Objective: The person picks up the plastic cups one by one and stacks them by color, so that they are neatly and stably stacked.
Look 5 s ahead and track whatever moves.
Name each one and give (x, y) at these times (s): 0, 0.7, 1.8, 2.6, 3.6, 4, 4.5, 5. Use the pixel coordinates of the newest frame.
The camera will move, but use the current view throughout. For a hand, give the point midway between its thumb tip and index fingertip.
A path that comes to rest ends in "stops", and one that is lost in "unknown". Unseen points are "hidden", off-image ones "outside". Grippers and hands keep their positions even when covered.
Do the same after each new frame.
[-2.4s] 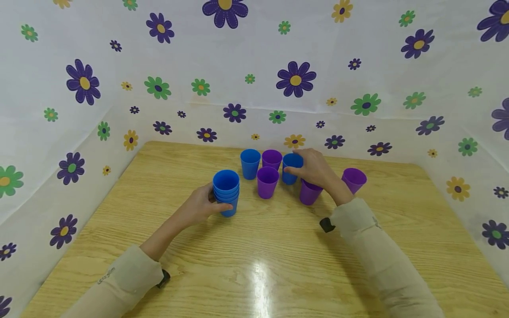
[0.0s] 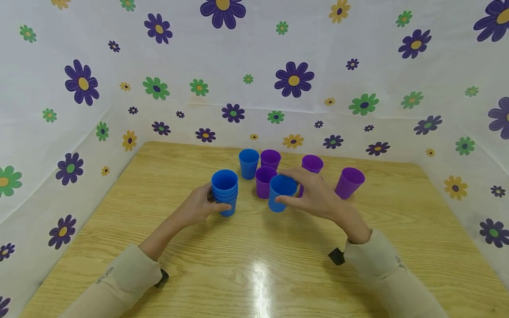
blue plastic cup: (281, 192) (263, 186) (231, 167) (225, 166) (224, 179) stops
right hand: (278, 186) (261, 179) (229, 158) (221, 158) (233, 157) (241, 153) (250, 149) (252, 148)

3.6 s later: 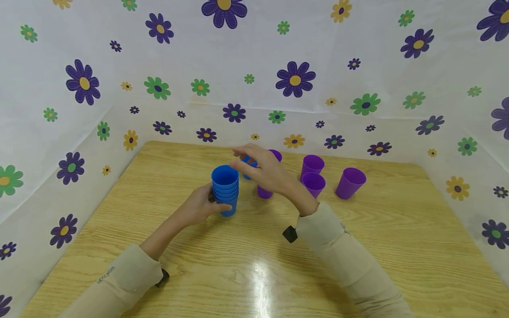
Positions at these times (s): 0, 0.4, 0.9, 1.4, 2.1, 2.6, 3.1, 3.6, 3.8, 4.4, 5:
right hand: (234, 157) (242, 153) (251, 149) (253, 148) (251, 155) stops

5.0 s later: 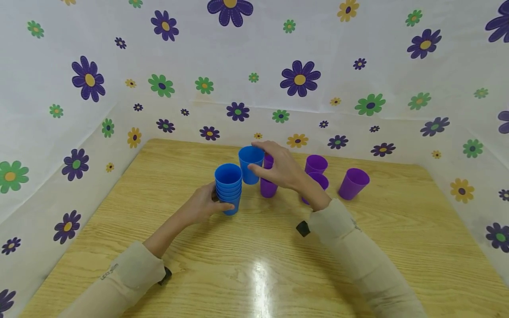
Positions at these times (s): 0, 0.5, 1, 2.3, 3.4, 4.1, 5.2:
stack of blue plastic cups: (229, 197) (229, 197) hidden (230, 197) (230, 197) (230, 197) (226, 182)
blue plastic cup: (251, 165) (252, 164) (252, 161) (229, 157) (228, 172) (228, 172) (224, 157)
right hand: (253, 156) (254, 156) (255, 152) (232, 147) (241, 162) (279, 169) (350, 171)

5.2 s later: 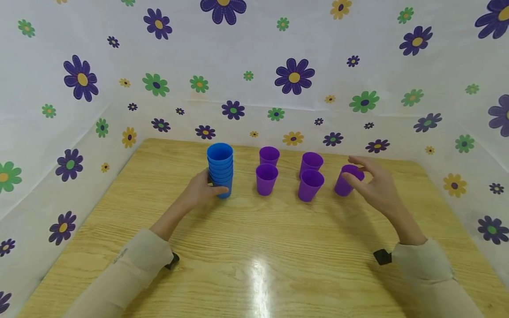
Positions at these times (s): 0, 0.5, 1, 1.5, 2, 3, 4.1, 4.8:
stack of blue plastic cups: (222, 181) (220, 175) (215, 168) (213, 162) stops
blue plastic cup: (220, 155) (217, 150) (214, 142) (210, 137) stops
purple plastic cup: (348, 180) (348, 180) (348, 180) (348, 180) (349, 180) (347, 184) (342, 194) (337, 202)
left hand: (226, 177) (224, 172) (219, 166) (216, 160) (214, 157) (211, 170) (255, 168) unknown
right hand: (345, 168) (354, 170) (353, 173) (349, 174) (348, 172) (342, 181) (337, 190) (333, 199)

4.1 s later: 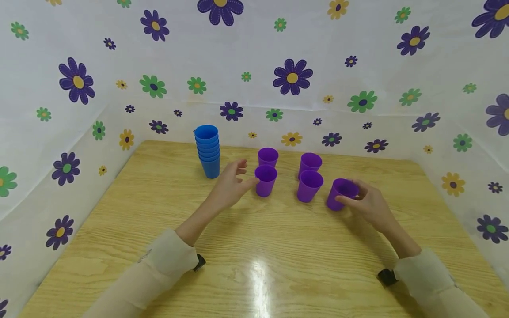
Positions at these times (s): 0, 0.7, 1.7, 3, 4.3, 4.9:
purple plastic cup: (341, 194) (336, 203) (333, 209) (333, 208) (333, 210) (331, 214)
purple plastic cup: (265, 180) (265, 180) (265, 180) (274, 185) (321, 180) (331, 186)
right hand: (336, 191) (333, 199) (330, 205) stops

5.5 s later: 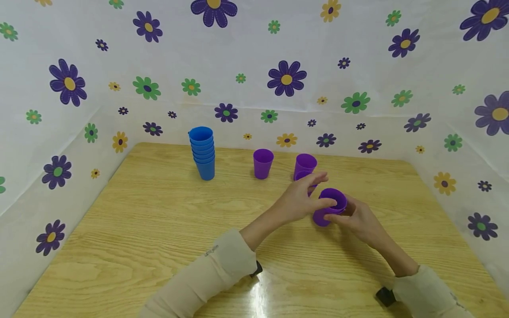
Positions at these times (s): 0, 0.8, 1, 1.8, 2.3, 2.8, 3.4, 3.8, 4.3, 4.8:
purple plastic cup: (310, 188) (306, 185) (306, 185) (306, 186) (294, 187) (279, 186) (278, 182) (287, 181) (304, 174) (316, 167)
left hand: (330, 185) (304, 177) (305, 177) (305, 179) (298, 180) (283, 179) (280, 176) (292, 174) (306, 166) (317, 159)

